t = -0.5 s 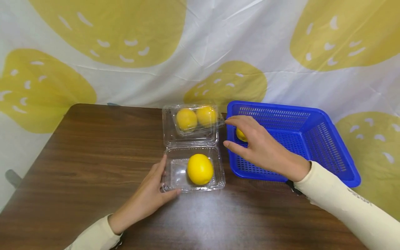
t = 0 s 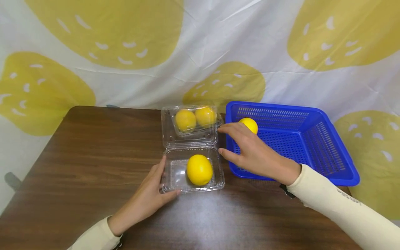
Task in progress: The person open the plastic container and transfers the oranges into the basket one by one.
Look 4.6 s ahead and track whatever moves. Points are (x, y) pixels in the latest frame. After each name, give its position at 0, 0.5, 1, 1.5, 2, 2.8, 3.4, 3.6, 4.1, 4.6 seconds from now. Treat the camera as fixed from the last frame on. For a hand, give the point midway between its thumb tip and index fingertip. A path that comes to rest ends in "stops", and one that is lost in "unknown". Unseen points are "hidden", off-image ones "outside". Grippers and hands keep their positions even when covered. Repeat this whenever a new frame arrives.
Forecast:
right hand: (220, 139) (214, 145) (211, 150) (208, 155) (204, 159) (202, 167) (200, 168) (198, 169) (196, 170) (194, 165)

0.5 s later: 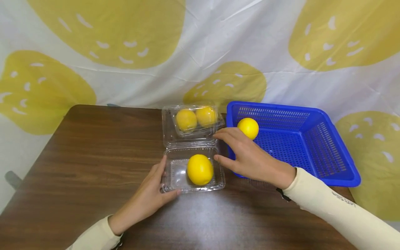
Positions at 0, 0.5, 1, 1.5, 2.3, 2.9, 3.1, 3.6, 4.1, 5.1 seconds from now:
yellow orange: (200, 169) (200, 169) (200, 169) (200, 169) (200, 169) (198, 169) (197, 170) (196, 170) (195, 167) (202, 161)
right hand: (215, 145) (212, 150) (208, 155) (205, 159) (202, 167) (200, 167) (198, 169) (197, 170) (195, 165) (201, 159)

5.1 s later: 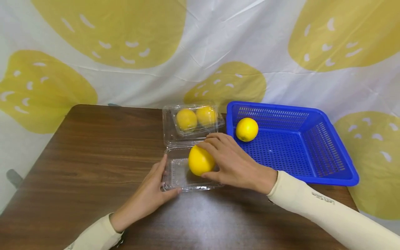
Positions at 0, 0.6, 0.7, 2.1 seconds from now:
yellow orange: (202, 160) (209, 153) (212, 152) (233, 137)
right hand: (202, 158) (209, 152) (212, 151) (232, 137)

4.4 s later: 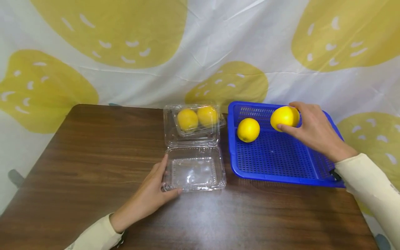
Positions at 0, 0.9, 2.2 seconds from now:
yellow orange: hidden (290, 128) (292, 141)

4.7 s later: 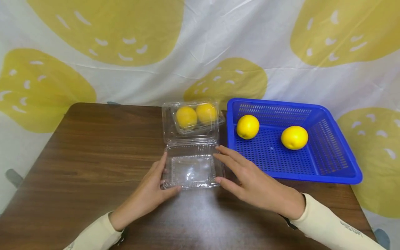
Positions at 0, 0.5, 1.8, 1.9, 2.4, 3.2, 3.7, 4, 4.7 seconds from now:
open clear plastic clamshell container: (193, 147) (193, 147) (192, 147) (190, 147) (179, 150) (154, 154) (142, 153) (137, 151) (127, 147)
left hand: (177, 166) (177, 166) (177, 166) (175, 167) (163, 171) (140, 178) (129, 175) (125, 175) (116, 169)
right hand: (215, 165) (208, 173) (220, 161) (218, 163) (206, 168) (184, 170) (173, 166) (169, 164) (160, 157)

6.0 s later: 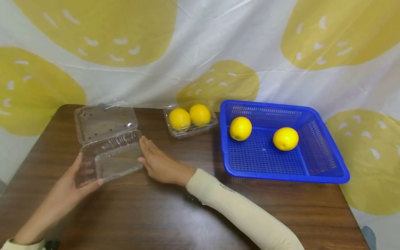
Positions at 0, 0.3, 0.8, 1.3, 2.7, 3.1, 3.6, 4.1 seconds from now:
closed clear container with two oranges: (191, 119) (191, 119) (191, 119) (191, 119) (191, 119) (189, 120) (188, 122) (186, 127)
left hand: (102, 162) (101, 161) (98, 165) (121, 184) (174, 140) (178, 136) (176, 136) (172, 140)

